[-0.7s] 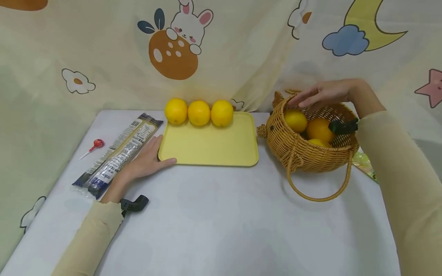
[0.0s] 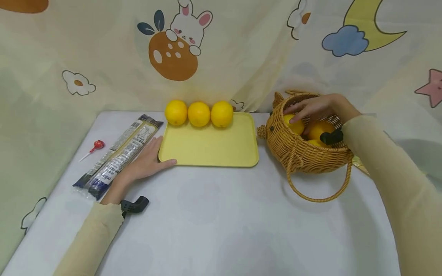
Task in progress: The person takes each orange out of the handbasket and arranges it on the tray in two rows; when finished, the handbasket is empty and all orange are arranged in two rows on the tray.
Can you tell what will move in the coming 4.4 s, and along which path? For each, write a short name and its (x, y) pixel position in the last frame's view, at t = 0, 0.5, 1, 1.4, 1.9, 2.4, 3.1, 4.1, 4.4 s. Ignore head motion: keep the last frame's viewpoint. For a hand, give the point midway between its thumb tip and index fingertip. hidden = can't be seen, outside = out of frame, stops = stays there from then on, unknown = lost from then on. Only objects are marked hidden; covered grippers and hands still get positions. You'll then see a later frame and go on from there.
yellow orange: (294, 124) (293, 124) (295, 125) (296, 125) (305, 117) (307, 81) (260, 78) (248, 104) (249, 104)
right hand: (289, 118) (291, 119) (292, 121) (291, 121) (301, 110) (306, 70) (259, 67) (240, 98) (241, 96)

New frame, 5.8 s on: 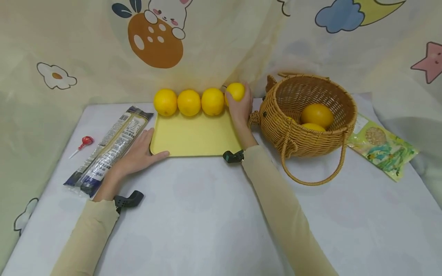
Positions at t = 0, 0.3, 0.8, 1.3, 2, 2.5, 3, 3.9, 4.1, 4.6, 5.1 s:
right hand: (238, 86) (237, 89) (234, 84) (218, 77) (210, 73) (285, 38) (301, 85) (299, 104) (301, 107) (301, 108) (298, 105)

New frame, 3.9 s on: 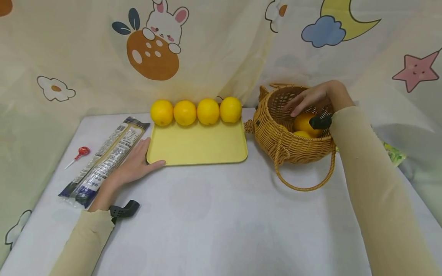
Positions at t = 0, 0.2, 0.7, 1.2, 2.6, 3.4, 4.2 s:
darker orange: (307, 125) (307, 125) (306, 125) (301, 124) (291, 118) (284, 111) (281, 78)
right hand: (290, 112) (292, 115) (292, 116) (289, 113) (286, 114) (281, 104) (276, 68)

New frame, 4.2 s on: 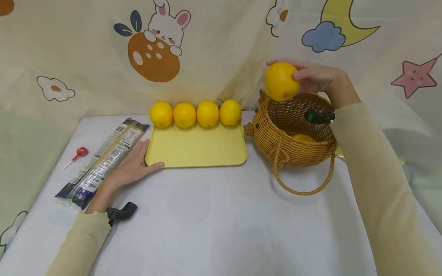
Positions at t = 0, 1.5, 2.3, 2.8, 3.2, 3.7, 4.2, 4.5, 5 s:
darker orange: (282, 81) (158, 130) (154, 135) stops
right hand: (277, 72) (153, 119) (149, 127) (154, 128) (179, 143) (219, 139) (233, 137) (238, 130) (274, 106)

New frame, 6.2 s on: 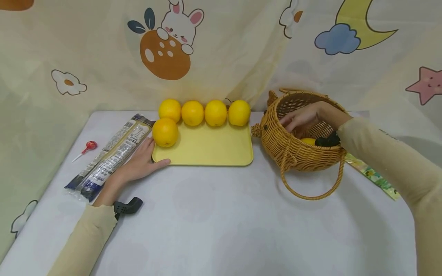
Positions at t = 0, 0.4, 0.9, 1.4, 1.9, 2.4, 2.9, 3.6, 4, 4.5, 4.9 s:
yellow orange: hidden hidden (286, 127) (288, 127) (290, 121) (294, 113) (287, 81) (209, 85) (189, 119) (189, 129) (189, 134)
right hand: (279, 134) (279, 134) (280, 123) (282, 119) (286, 113) (295, 102) (292, 65) (209, 72) (184, 110) (184, 122) (183, 127)

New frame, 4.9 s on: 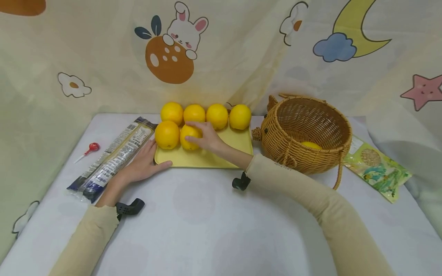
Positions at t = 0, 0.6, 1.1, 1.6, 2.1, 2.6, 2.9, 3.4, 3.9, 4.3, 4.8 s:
yellow orange: (311, 146) (311, 146) (311, 146) (311, 146) (311, 146) (311, 146) (310, 147) (307, 146) (299, 143) stops
right hand: (186, 130) (224, 126) (271, 122) (290, 105) (285, 123) (292, 142) (298, 147) (296, 145) (290, 135) stops

